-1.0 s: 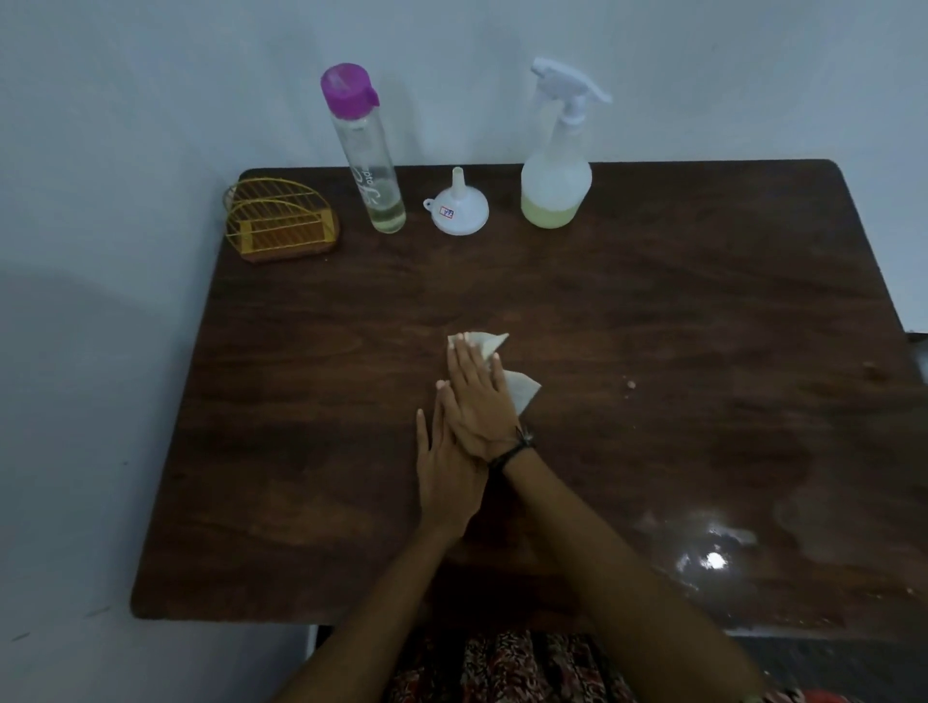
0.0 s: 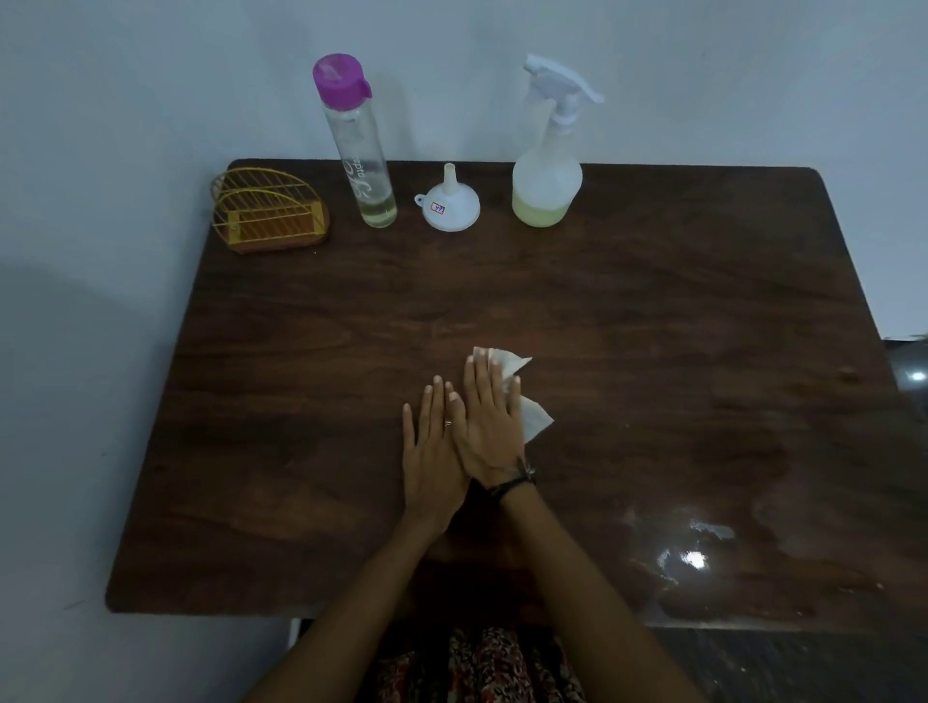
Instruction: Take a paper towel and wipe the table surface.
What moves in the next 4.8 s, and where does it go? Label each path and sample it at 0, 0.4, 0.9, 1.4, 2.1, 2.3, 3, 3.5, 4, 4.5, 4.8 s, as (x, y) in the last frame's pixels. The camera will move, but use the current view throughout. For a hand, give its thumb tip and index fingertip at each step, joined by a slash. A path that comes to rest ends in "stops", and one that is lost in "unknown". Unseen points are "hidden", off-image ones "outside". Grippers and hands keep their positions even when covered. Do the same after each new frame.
white paper towel: (510, 394) (695, 429) (612, 502) (643, 528) (798, 532) (670, 484) (626, 357) (678, 337) (807, 346) (803, 420) (869, 447)
left hand: (475, 438)/(444, 396) (484, 434)/(487, 390) (580, 465)/(572, 420) (589, 483)/(582, 440) (637, 483)/(626, 443) (622, 473)/(610, 430) (624, 440)/(613, 416) (637, 424)/(630, 394) (707, 433)/(696, 398) (746, 482)/(733, 447) (731, 508)/(716, 470)
right hand: (458, 395)/(475, 356) (641, 411)/(667, 379) (552, 509)/(566, 464) (583, 536)/(598, 487) (736, 511)/(751, 488) (618, 501)/(618, 455) (583, 362)/(581, 324) (629, 336)/(638, 299) (757, 333)/(774, 306) (751, 420)/(756, 388) (819, 445)/(819, 410)

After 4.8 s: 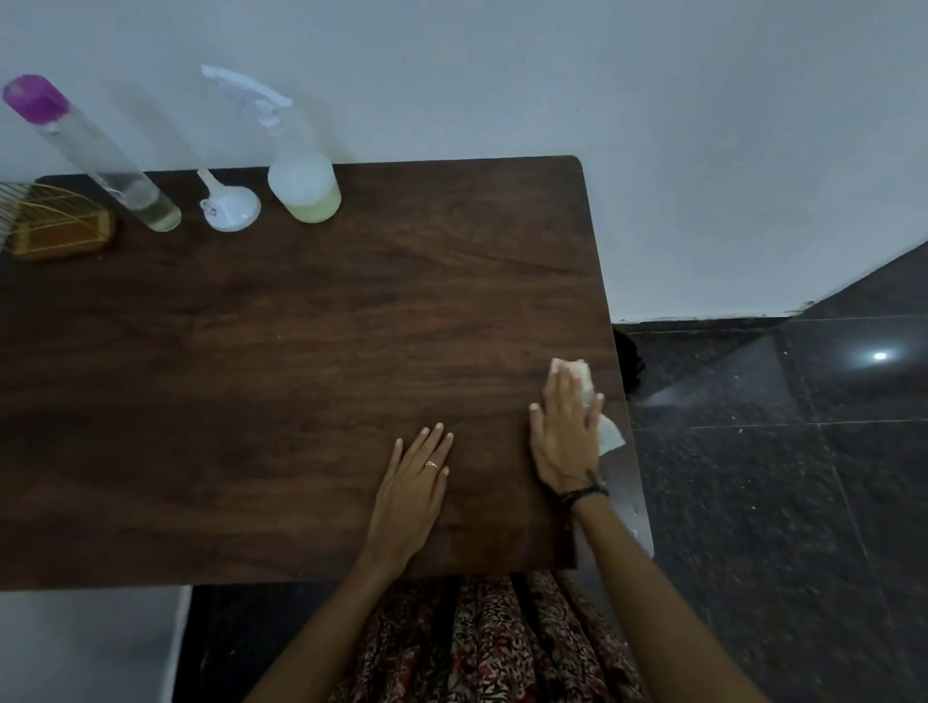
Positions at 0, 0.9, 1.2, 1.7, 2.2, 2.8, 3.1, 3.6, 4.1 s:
white paper towel: (586, 404) (616, 497) (639, 535) (496, 535) (499, 490) (635, 338) (686, 299) (651, 338) (611, 366)
left hand: (444, 466)/(448, 434) (468, 508)/(471, 469) (472, 509)/(475, 471) (451, 513)/(451, 480) (437, 477)/(448, 438) (600, 346)/(626, 338) (656, 307)/(674, 301) (637, 343)/(647, 341) (611, 368)/(600, 368)
right hand: (537, 405)/(556, 375) (560, 485)/(582, 449) (572, 519)/(608, 496) (461, 580)/(452, 532) (509, 465)/(484, 452) (672, 322)/(643, 316) (710, 282)/(686, 282) (661, 343)/(651, 337) (627, 358)/(616, 357)

